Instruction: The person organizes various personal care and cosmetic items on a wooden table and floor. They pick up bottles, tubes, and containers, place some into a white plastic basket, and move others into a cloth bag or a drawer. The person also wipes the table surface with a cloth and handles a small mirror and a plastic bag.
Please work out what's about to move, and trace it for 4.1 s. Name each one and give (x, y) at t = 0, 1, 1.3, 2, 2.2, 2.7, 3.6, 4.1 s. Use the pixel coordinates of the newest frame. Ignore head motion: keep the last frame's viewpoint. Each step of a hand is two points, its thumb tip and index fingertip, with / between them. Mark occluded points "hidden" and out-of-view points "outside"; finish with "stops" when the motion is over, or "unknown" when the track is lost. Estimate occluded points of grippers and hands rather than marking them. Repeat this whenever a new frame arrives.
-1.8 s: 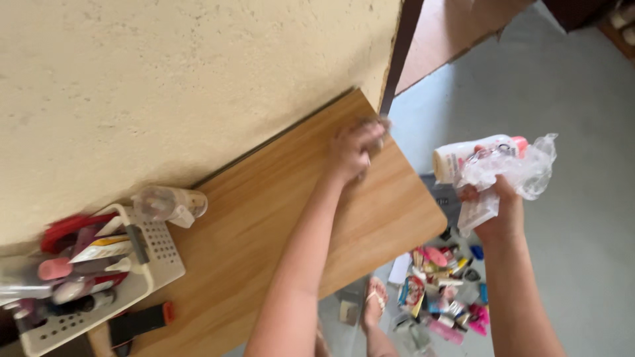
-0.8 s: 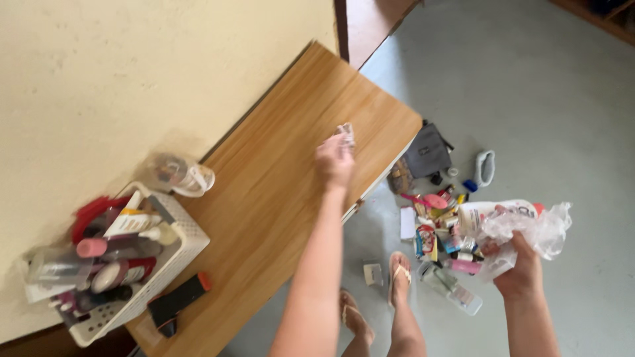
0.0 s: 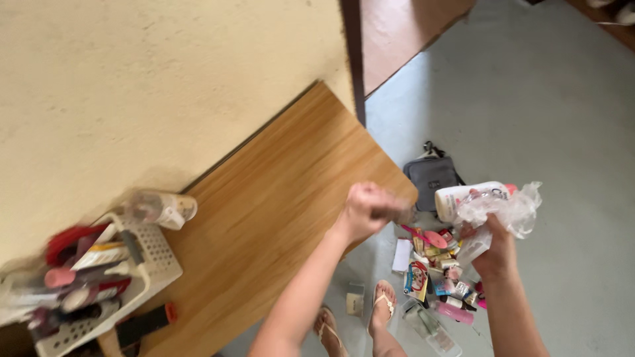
beige wiping cloth: (395, 211) (305, 191) (303, 235) (240, 246) stops
white powder bottle with crumpled plastic bag: (488, 204) (423, 188) (425, 182) (298, 267) (252, 315) outside outside outside
small clear plastic container: (474, 245) (420, 234) (420, 228) (319, 317) outside (263, 312) hidden hidden
left hand: (386, 213)/(400, 209) (309, 195)/(306, 187) (301, 242)/(306, 234) (287, 302)/(283, 251) (239, 339)/(251, 293) outside/(122, 343) outside/(79, 355) outside/(450, 356)
right hand: (487, 214)/(483, 200) (423, 197)/(410, 181) (426, 195)/(419, 179) (302, 280)/(293, 254) (263, 346)/(260, 285) (290, 302)/(268, 290) (214, 262)/(208, 251) outside

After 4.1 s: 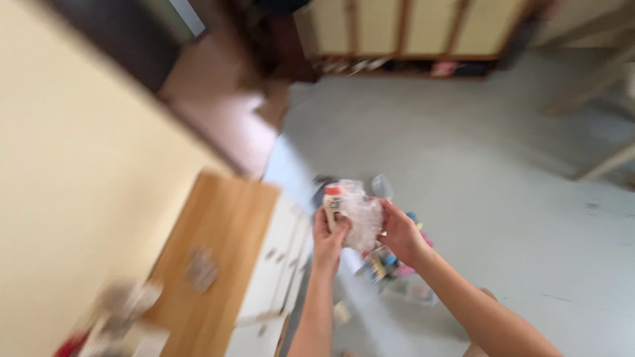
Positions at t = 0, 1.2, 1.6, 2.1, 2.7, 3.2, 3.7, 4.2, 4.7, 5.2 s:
white powder bottle with crumpled plastic bag: (350, 213) outside outside outside outside hidden hidden hidden hidden hidden
left hand: (346, 216)/(337, 203) outside outside outside outside outside outside outside (211, 140)/(210, 138) (306, 211)/(295, 214)
right hand: (387, 202)/(369, 200) (388, 13)/outside outside outside outside outside outside outside (207, 89)/(200, 96) (246, 165)/(249, 177)

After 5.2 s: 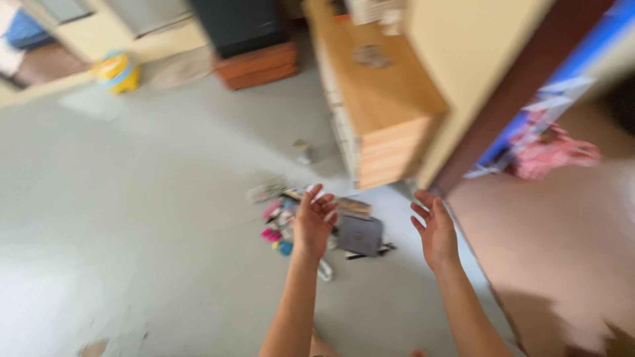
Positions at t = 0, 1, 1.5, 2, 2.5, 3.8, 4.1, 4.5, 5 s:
beige wiping cloth: (371, 57) (371, 57) (371, 57) (371, 57) (364, 24) hidden (448, 71) (429, 72) (402, 73)
left hand: (305, 193)/(320, 186) (134, 37)/(151, 40) outside (360, 34)/(373, 27) (352, 64)/(369, 58) (429, 58)/(440, 61) (434, 93)/(447, 95) (340, 48)/(346, 52) (388, 103)/(402, 100)
right hand: (440, 200)/(423, 195) (218, 38)/(218, 38) (315, 54)/(316, 57) (332, 84)/(334, 87) (329, 113)/(331, 124) (331, 98)/(336, 115) (337, 95)/(341, 113) (344, 105)/(348, 122) (283, 112)/(291, 118)

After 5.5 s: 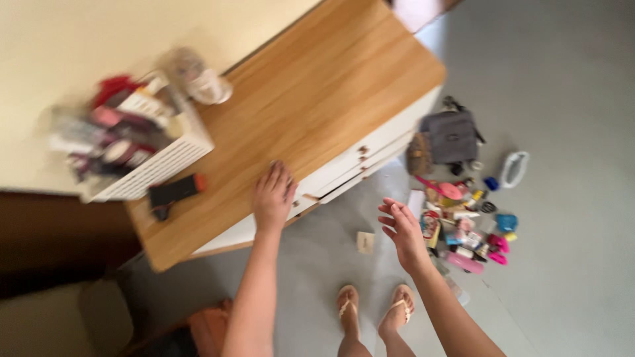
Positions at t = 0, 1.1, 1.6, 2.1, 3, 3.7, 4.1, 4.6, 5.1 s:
beige wiping cloth: (278, 167) (325, 258) (347, 255) (362, 252) (130, 125) hidden hidden (191, 98) (169, 114)
white and grey JisuLife box: (365, 242) (365, 242) (365, 242) (377, 225) (134, 109) (130, 59) (153, 62) (200, 95) (212, 90)
clear bottle with white handle: (201, 78) (201, 78) (201, 78) (201, 78) (201, 78) (247, 59) (225, 58) (225, 58) (239, 62)
left hand: (296, 182)/(286, 168) (320, 239)/(324, 243) (363, 243)/(348, 235) (376, 245)/(360, 229) (158, 150)/(119, 82) (159, 85)/(151, 23) (172, 64)/(149, 14) (182, 106)/(179, 66) (211, 105)/(192, 64)
right hand: (395, 207)/(385, 201) (399, 246)/(397, 246) (370, 239)/(376, 228) (388, 235)/(385, 234) (289, 108)/(288, 109) (263, 84)/(275, 59) (220, 144)/(232, 83) (234, 108)/(218, 86) (251, 83)/(265, 54)

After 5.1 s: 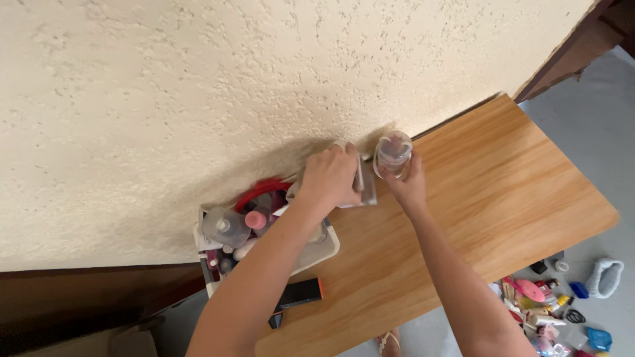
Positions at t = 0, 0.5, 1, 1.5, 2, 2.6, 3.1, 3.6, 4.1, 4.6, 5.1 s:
beige wiping cloth: (296, 190) (310, 168) (325, 145) (498, 275) (483, 225) stops
white and grey JisuLife box: (357, 179) (348, 171) (333, 169) stops
clear bottle with white handle: (393, 155) (373, 158) stops
green wristlet pouch: outside outside outside outside outside outside outside (509, 284) (444, 244) stops
long clear plastic case: outside outside outside outside outside outside outside (605, 333) (594, 286) (589, 309) (558, 293)
black rectangular power bank: hidden hidden hidden hidden hidden hidden hidden (613, 321) (586, 267) outside (431, 249)
left hand: (356, 198)/(345, 149) (350, 185)/(347, 130) (348, 171)/(349, 130) (569, 268)/(569, 267) outside/(591, 354) outside/(481, 346) outside (455, 267)/(437, 247) (386, 236)/(377, 213) (527, 335)/(536, 265) (408, 238)/(376, 210)
right hand: (382, 168)/(409, 144) (365, 171)/(390, 142) (443, 217)/(469, 194) outside outside outside outside outside outside outside/(603, 287) outside/(599, 280)

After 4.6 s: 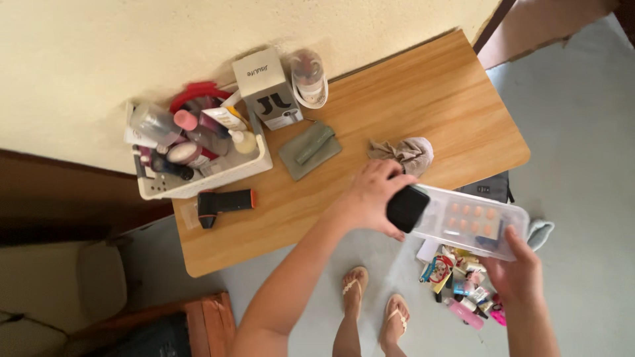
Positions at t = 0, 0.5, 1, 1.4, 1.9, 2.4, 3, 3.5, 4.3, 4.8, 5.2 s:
green wristlet pouch: (310, 150) (310, 150) (330, 167) (322, 165) (310, 188) (319, 170) (296, 146) (296, 146) hidden hidden hidden
long clear plastic case: (458, 220) (434, 206) (420, 100) (404, 97) (404, 97) (404, 97) (404, 97) (482, 163) (386, 262) (377, 266) (377, 266)
black rectangular power bank: (407, 207) (303, 150) (315, 175) (296, 175) (279, 188) (304, 176) (288, 145) (288, 145) hidden hidden hidden
left hand: (399, 238)/(415, 179) (322, 161)/(294, 133) (319, 189)/(309, 159) (320, 193)/(302, 157) (289, 166)/(302, 150) (324, 173)/(317, 134) (333, 166)/(335, 152) (327, 233)/(325, 227) (326, 214)/(327, 213) (319, 219)/(319, 219) (337, 212)/(342, 212)
right hand: (510, 229)/(489, 210) (506, 221)/(485, 204) (469, 110)/(471, 104) (333, 173)/(336, 156) (339, 164)/(335, 162) (358, 147)/(340, 151) (431, 139)/(466, 83) (501, 224)/(556, 193) (412, 297)/(431, 265) (404, 300)/(423, 270) (400, 299)/(421, 270)

